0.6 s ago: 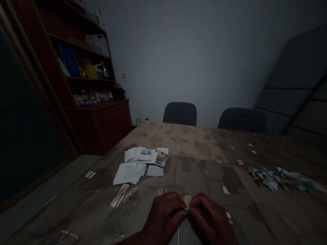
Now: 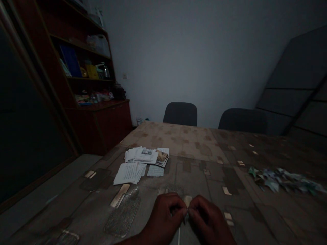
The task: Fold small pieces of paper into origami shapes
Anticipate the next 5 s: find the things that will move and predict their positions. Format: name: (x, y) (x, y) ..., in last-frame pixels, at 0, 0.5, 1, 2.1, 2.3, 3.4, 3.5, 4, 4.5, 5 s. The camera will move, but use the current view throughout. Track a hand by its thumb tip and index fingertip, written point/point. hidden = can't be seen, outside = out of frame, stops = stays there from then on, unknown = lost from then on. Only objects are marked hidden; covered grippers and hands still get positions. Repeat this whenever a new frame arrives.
small folded pale blue paper: (186, 214) (189, 203) (188, 207) (189, 210) (187, 214) (190, 212) (190, 214) (190, 217) (190, 201) (189, 203)
left hand: (186, 211)/(187, 220) (188, 206)/(186, 209) (186, 210)/(185, 212) (191, 213)/(186, 221) (190, 214)/(185, 222) (191, 210)/(186, 218) (192, 211)/(187, 219) (192, 212)/(187, 219) (189, 201)/(186, 204) (189, 209)/(188, 205)
right hand: (190, 208)/(191, 218) (193, 199)/(192, 209) (191, 205)/(194, 217) (190, 206)/(199, 218) (189, 208)/(200, 220) (192, 206)/(201, 221) (191, 209)/(201, 224) (191, 208)/(200, 222) (189, 209)/(190, 200) (194, 200)/(195, 210)

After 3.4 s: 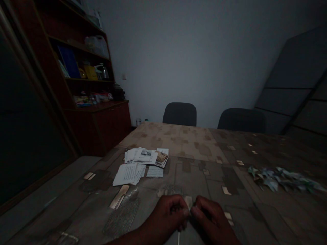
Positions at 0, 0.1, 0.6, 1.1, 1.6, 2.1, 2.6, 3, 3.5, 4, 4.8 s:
small folded pale blue paper: (190, 212) (190, 214) (190, 217) (190, 202) (189, 203) (187, 205) (188, 203) (190, 205) (188, 205) (187, 205) (189, 203)
left hand: (191, 210)/(186, 218) (192, 211)/(187, 220) (192, 212)/(187, 220) (189, 202)/(186, 204) (189, 209)/(188, 206) (187, 213)/(187, 207) (188, 204)/(188, 203) (185, 202)/(187, 200) (188, 214)/(188, 205) (188, 212)/(189, 203) (186, 204)/(191, 207)
right hand: (191, 207)/(201, 222) (191, 209)/(201, 224) (191, 208)/(200, 223) (189, 209)/(190, 200) (194, 200)/(195, 210) (192, 203)/(193, 213) (193, 200)/(194, 210) (195, 199)/(196, 210) (194, 205)/(195, 216) (193, 206)/(193, 216) (193, 201)/(194, 211)

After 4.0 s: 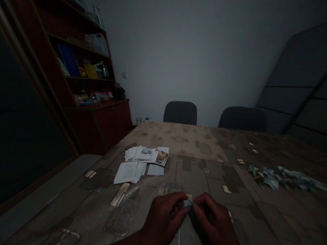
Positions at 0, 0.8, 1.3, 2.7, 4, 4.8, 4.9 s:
small folded pale blue paper: (188, 203) (189, 201) (189, 201) (186, 203) (213, 230) (190, 196) (190, 197)
left hand: (188, 210)/(189, 201) (186, 202)/(192, 205) (186, 199)/(190, 200) (186, 200)/(187, 199) (186, 208)/(192, 213) (188, 208)/(190, 202) (188, 210)/(190, 202)
right hand: (193, 204)/(194, 214) (194, 200)/(194, 209) (194, 199)/(195, 209) (191, 198)/(190, 206) (227, 230)/(211, 218) (193, 200)/(194, 204) (192, 199)/(191, 204)

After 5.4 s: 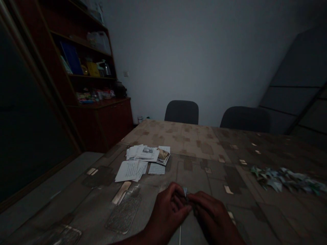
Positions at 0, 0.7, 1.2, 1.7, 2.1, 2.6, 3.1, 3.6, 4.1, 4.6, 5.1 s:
small folded pale blue paper: (185, 193) (186, 202) (191, 205) (190, 206) (187, 202) (187, 202) (186, 208) stops
left hand: (188, 208)/(185, 200) (182, 204)/(184, 199) (187, 205)/(186, 207) (189, 204)/(187, 208) (187, 197)/(183, 204) (184, 197)/(182, 205) (188, 199)/(186, 201) stops
right hand: (195, 206)/(183, 200) (192, 205)/(192, 198) (191, 209)/(192, 200) (194, 200)/(193, 205) (193, 202)/(190, 202) (193, 201)/(189, 201) (191, 203)/(186, 203) stops

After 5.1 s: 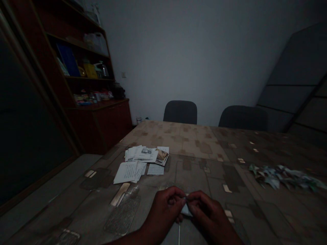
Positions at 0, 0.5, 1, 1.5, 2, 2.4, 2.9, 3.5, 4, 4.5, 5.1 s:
small folded pale blue paper: (186, 209) (186, 208) (186, 205) (186, 205) (187, 206) (187, 207) (189, 207) (190, 203) (190, 203) (191, 202) (187, 202)
left hand: (186, 199)/(186, 201) (186, 199)/(181, 201) (192, 205)/(183, 200) (191, 205)/(183, 200) (188, 207)/(184, 201) (188, 208)/(185, 203) (188, 204)/(188, 200) (189, 212)/(189, 197) (191, 211)/(190, 199) (192, 213)/(192, 196) (189, 206)/(189, 194)
right hand: (190, 203)/(186, 204) (188, 212)/(189, 210) (187, 212)/(189, 210) (187, 210)/(190, 207) (188, 208)/(189, 206) (191, 207)/(187, 204) (194, 206)/(188, 204) (195, 203)/(190, 202) (195, 202)/(191, 202) (193, 198)/(192, 199) (192, 202)/(191, 203)

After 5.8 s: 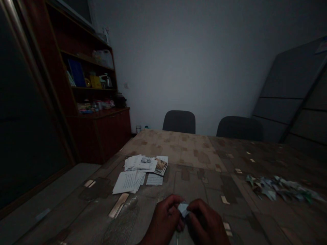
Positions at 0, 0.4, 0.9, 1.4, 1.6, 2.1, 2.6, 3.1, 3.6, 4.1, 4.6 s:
small folded pale blue paper: (183, 210) (184, 211) (184, 210) (183, 211) (182, 210) (182, 210) (184, 212) (186, 211) (185, 214) (186, 218) (186, 216)
left hand: (183, 209)/(184, 205) (182, 215)/(187, 210) (186, 211)/(188, 206) (183, 214)/(186, 208) (185, 213)/(185, 210) (185, 214)/(187, 214) (186, 210)/(187, 212) (187, 209)/(186, 211) (185, 213)/(185, 217) stops
right hand: (192, 211)/(188, 215) (193, 215)/(188, 214) (193, 216)/(187, 217) (190, 218)/(186, 218) (190, 218)/(184, 217) (188, 221)/(182, 214) (186, 216)/(184, 211) (189, 210)/(186, 211) (186, 217)/(184, 218) stops

